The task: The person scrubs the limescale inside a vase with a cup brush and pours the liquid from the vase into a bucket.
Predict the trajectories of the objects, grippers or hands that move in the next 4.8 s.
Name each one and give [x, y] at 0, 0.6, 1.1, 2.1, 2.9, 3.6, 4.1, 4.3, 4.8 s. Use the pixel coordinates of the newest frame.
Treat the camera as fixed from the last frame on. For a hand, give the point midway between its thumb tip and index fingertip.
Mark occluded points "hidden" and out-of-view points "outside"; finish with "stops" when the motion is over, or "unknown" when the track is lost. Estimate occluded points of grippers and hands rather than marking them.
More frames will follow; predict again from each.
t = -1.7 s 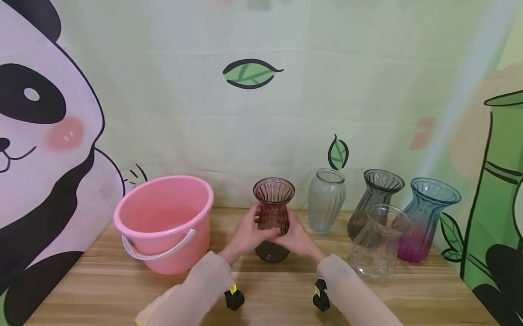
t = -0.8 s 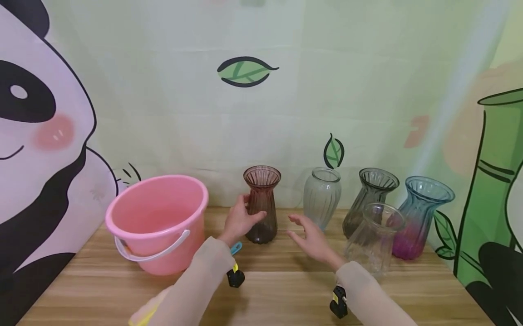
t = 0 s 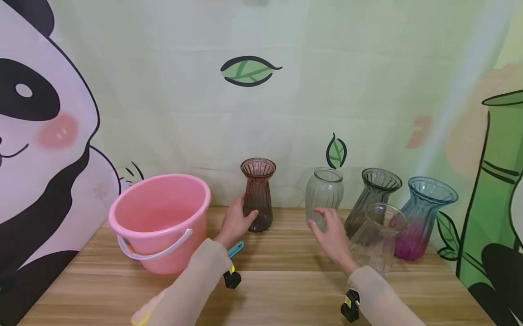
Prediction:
clear ribbed oval glass vase: [324, 199] [324, 199] [323, 199] [309, 214] [284, 247] [272, 259] stops
left hand: [249, 198] [250, 227] [257, 233] [265, 231] [271, 227] [258, 239] [241, 229] [239, 240] [238, 239]
right hand: [305, 211] [327, 188] [323, 178] [306, 188] [280, 217] [274, 231] [280, 253] [276, 259] [272, 263]

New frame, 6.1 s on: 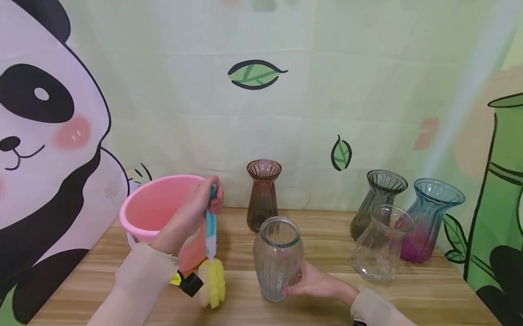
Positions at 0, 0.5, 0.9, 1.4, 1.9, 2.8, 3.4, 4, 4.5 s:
yellow sponge cup brush with blue handle: [211, 244] [196, 214] [188, 193] [227, 196] [248, 193] [275, 244] [275, 245] [281, 224] [279, 235]
left hand: [220, 186] [150, 178] [123, 174] [170, 156] [212, 140] [272, 195] [272, 201] [285, 172] [279, 186]

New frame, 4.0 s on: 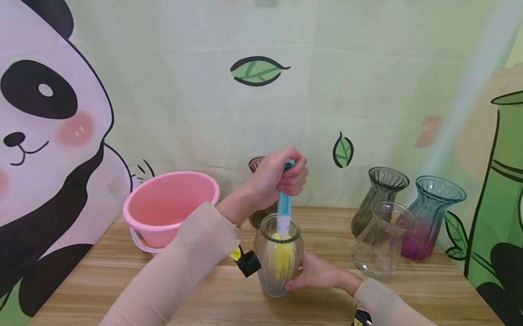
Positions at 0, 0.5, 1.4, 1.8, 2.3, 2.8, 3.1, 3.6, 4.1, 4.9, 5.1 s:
yellow sponge cup brush with blue handle: [284, 220] [282, 231] [279, 241] [281, 223] [284, 227] [277, 244] [277, 242] [280, 244] [282, 223] [278, 243] [275, 242]
left hand: [288, 168] [281, 183] [278, 194] [279, 169] [282, 174] [274, 195] [276, 196] [281, 197] [283, 167] [278, 195] [275, 195]

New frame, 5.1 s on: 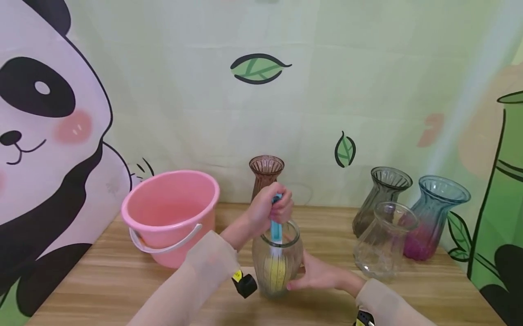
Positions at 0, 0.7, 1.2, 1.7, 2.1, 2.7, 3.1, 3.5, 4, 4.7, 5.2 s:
yellow sponge cup brush with blue handle: [276, 244] [280, 246] [281, 220] [280, 246] [278, 247] [279, 239] [283, 223] [281, 244] [280, 249] [281, 233] [281, 238]
left hand: [275, 196] [280, 198] [280, 163] [281, 198] [280, 202] [279, 189] [283, 167] [281, 193] [283, 203] [280, 176] [279, 183]

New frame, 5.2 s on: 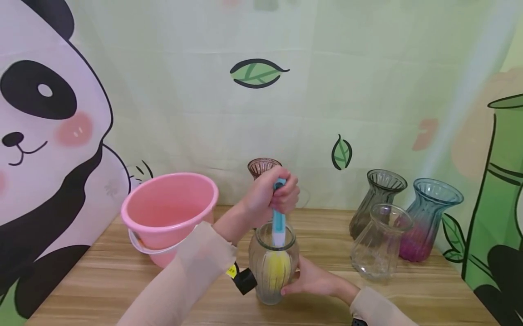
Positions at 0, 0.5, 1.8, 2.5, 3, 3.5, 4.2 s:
yellow sponge cup brush with blue handle: [279, 237] [272, 249] [257, 202] [197, 195] [161, 224] [178, 247] [200, 259]
left hand: [277, 184] [270, 200] [229, 148] [123, 165] [102, 182] [216, 192] [248, 219]

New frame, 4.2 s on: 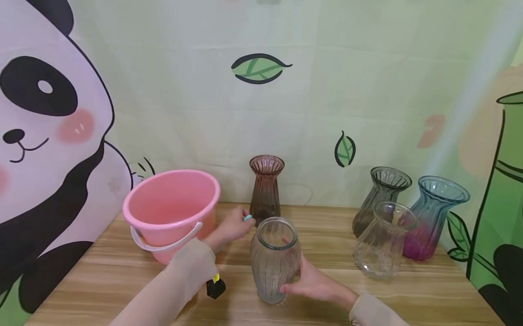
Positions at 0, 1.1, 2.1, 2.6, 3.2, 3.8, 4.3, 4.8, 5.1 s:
clear ribbed oval glass vase: [275, 260] [275, 260] [274, 259] [272, 257] [263, 221] [254, 188] [239, 175] [235, 170] [239, 173]
yellow sponge cup brush with blue handle: [202, 256] [205, 270] stops
left hand: [250, 217] [251, 234] [136, 190] [135, 196] stops
right hand: [277, 253] [275, 255] [273, 255] [270, 252] [266, 225] [251, 189] [236, 170] [233, 169] [236, 171]

